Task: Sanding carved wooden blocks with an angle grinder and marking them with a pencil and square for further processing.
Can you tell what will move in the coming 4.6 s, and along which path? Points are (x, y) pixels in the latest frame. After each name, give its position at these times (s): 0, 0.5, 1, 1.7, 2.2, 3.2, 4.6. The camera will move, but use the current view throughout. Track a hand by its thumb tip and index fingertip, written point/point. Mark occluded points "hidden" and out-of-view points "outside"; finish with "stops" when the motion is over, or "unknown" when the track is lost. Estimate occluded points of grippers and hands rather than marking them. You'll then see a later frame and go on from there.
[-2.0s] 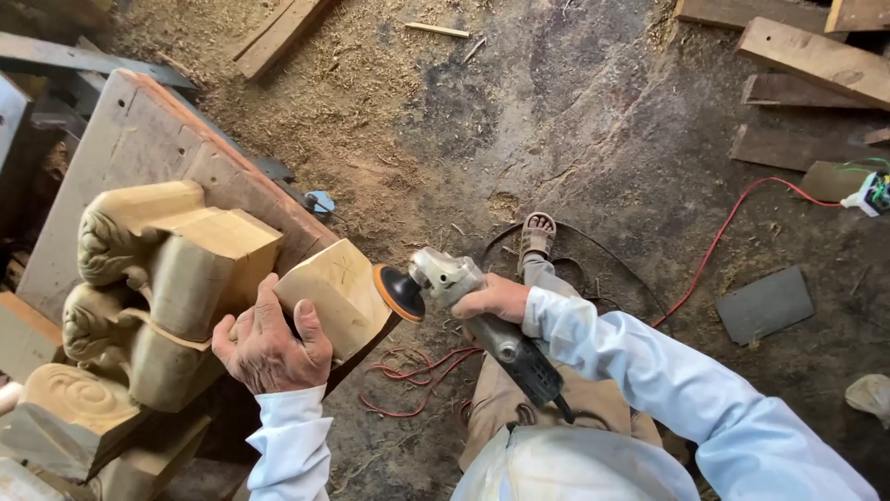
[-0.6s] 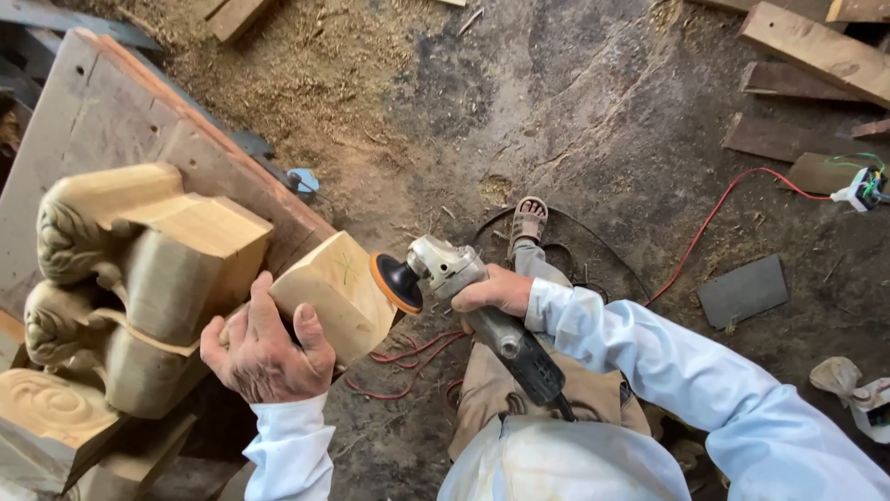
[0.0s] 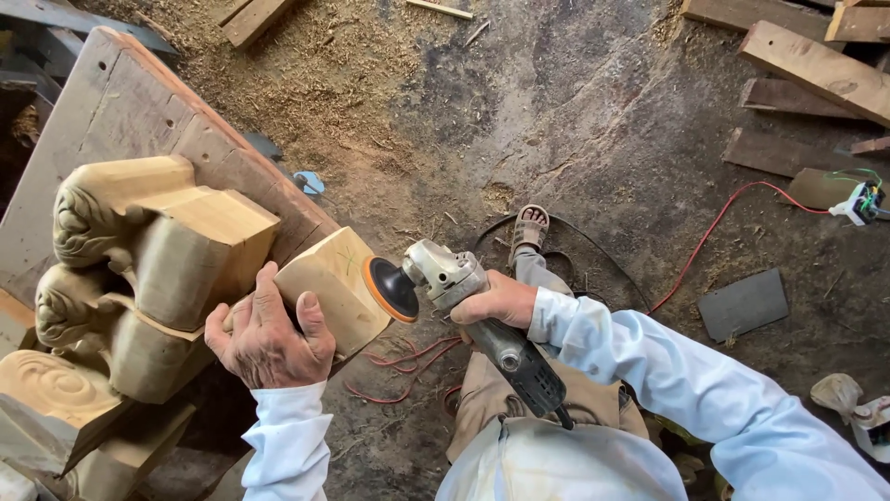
angle grinder with sanding disc: (480, 315) (488, 308) (488, 305) (493, 303) (487, 316) (447, 289) (474, 306)
carved wooden block: (331, 292) (335, 295) (323, 295) (300, 307) (310, 306) (327, 303) (324, 294)
left hand: (312, 299)/(270, 265) (312, 304)/(274, 268) (307, 293)/(267, 262) (300, 287)/(252, 265) (305, 290)/(257, 266) (304, 299)/(266, 268) (304, 298)/(265, 262)
right hand: (453, 322)/(459, 330) (461, 313)/(462, 313) (462, 304)/(459, 308) (472, 301)/(465, 299) (462, 313)/(457, 310) (413, 294)/(414, 294) (451, 309)/(451, 312)

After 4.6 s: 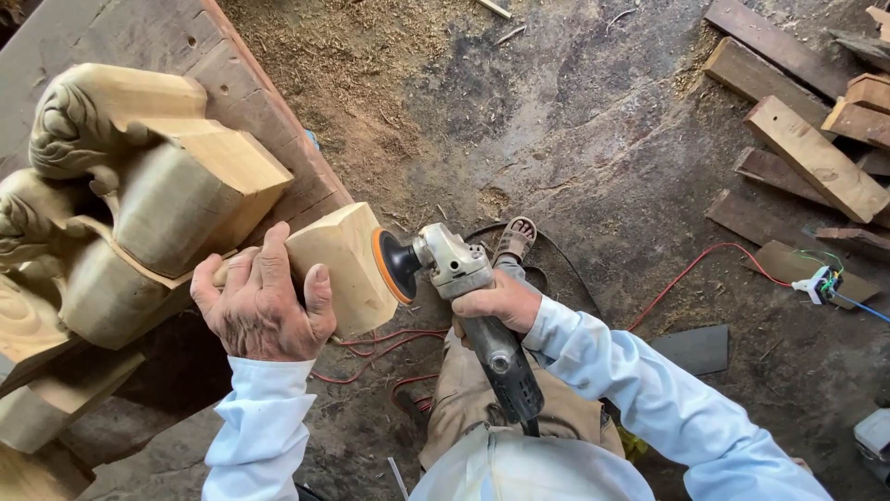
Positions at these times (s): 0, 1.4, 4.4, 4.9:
angle grinder with sanding disc: (477, 313) outside outside outside
carved wooden block: (334, 271) (282, 332) (260, 319) (253, 333)
left hand: (319, 273)/(281, 225) outside/(557, 487) unknown
right hand: (454, 311)/(452, 314) (656, 427)/(608, 398) (271, 312)/(316, 251) (366, 300)/(361, 273)

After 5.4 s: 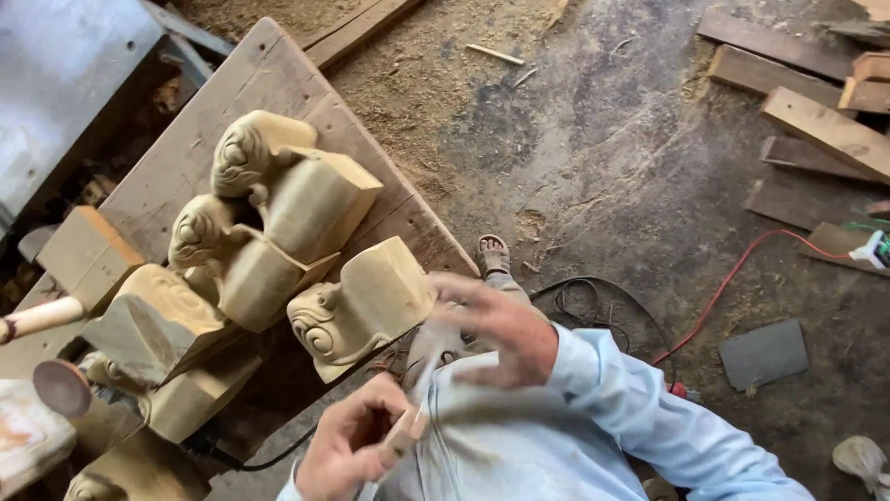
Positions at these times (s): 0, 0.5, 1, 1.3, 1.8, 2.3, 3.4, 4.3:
carved wooden block: (362, 306) (362, 306) (353, 311) (377, 327) (375, 323) (373, 321) (379, 318) (365, 314)
triangular metal square: (424, 376) (421, 367) (336, 376) (305, 377) (415, 368) (418, 350) (418, 324) (312, 381)
left hand: (412, 432)/(408, 422) (402, 396)/(402, 373) (319, 406)/(312, 391) (289, 408)/(290, 396) (418, 379)/(419, 364) (431, 359)/(435, 353) (432, 382)/(428, 352) (329, 433)/(321, 413)
right hand: (454, 363)/(425, 318) (438, 348)/(431, 318) (409, 337)/(365, 245) (385, 279)/(407, 244) (430, 295)/(415, 260) (430, 296)/(414, 261) (446, 308)/(433, 276) (424, 338)/(396, 239)

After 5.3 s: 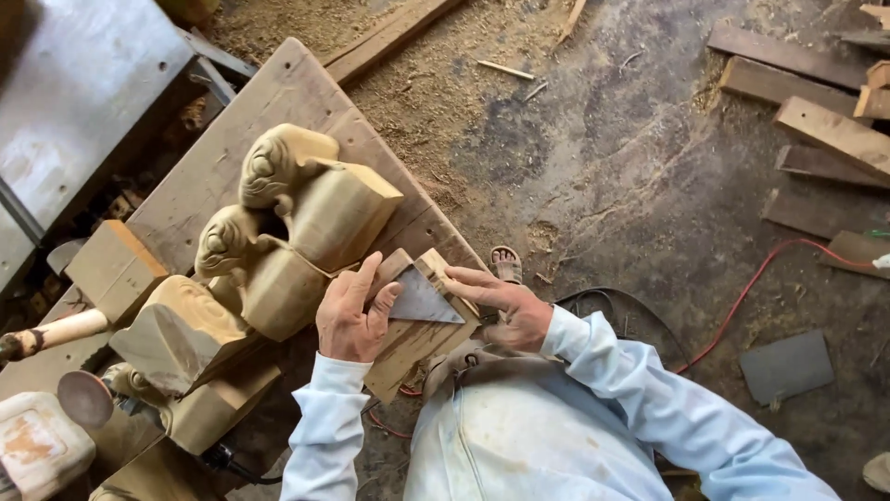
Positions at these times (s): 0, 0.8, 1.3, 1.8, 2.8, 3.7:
carved wooden block: (414, 331) (420, 330) (421, 327) (426, 319) (352, 335) (349, 333)
triangular metal square: (414, 294) (422, 290) (412, 285) (323, 355) (306, 474) outside
left hand: (396, 285)/(377, 257) (399, 277)/(385, 253) (385, 285)/(370, 260) (351, 340)/(349, 321) (336, 442)/(346, 443) outside
right hand: (469, 336)/(448, 285) (465, 340)/(446, 285) (461, 339)/(440, 265) (429, 275)/(417, 240) (352, 415)/(295, 413) (402, 385)/(336, 298)

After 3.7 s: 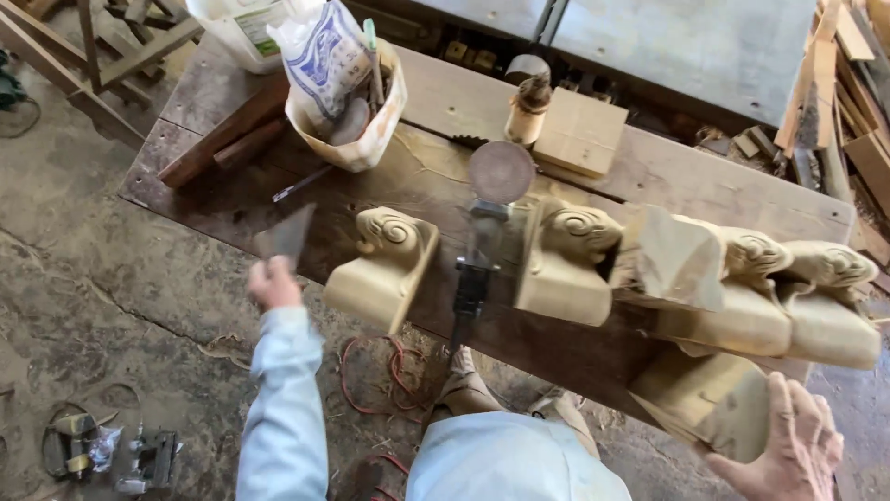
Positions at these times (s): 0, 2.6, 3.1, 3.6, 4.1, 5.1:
angle grinder with sanding disc: (484, 237) (240, 207) (243, 176) stops
triangular metal square: (286, 237) (303, 225) stops
white and green marker pen: (371, 49) (371, 49) (372, 66) (343, 98) (530, 381) (806, 493)
left hand: (275, 261)/(278, 260) (238, 245)/(226, 190) (230, 220)/(205, 177) (245, 199)/(247, 180) (483, 360)/(489, 343) (560, 445)/(532, 454)
right hand: (707, 461)/(779, 375) (603, 277)/(628, 240) (365, 50)/(393, 34) (347, 79)/(352, 94) (540, 360)/(503, 348) (771, 452)/(768, 443)

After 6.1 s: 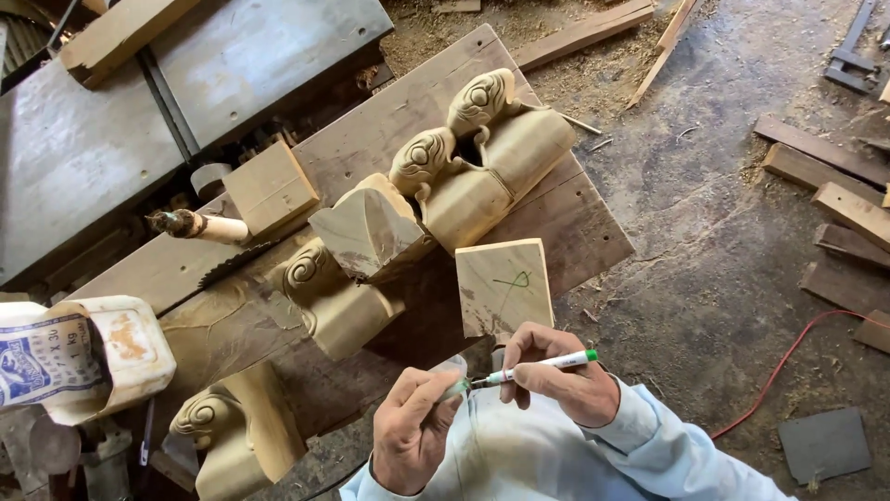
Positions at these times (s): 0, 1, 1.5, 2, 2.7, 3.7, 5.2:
carved wooden block: (503, 289) (503, 289) (503, 289) (508, 292) (340, 423) (304, 425) (308, 410)
white and green marker pen: (540, 367) (490, 407) (486, 477) (430, 381) (322, 471) (351, 484) (359, 483)
left hand: (454, 399)/(455, 371) (477, 426)/(487, 396) (452, 444)/(469, 413) (416, 439)/(420, 434) outside (334, 489)/(341, 450) (346, 469)/(339, 458)
right hand: (512, 369)/(511, 371) (497, 421)/(516, 418) (506, 444)/(509, 385) (530, 333)/(520, 255) (348, 483)/(315, 398) outside (291, 386)/(261, 342)

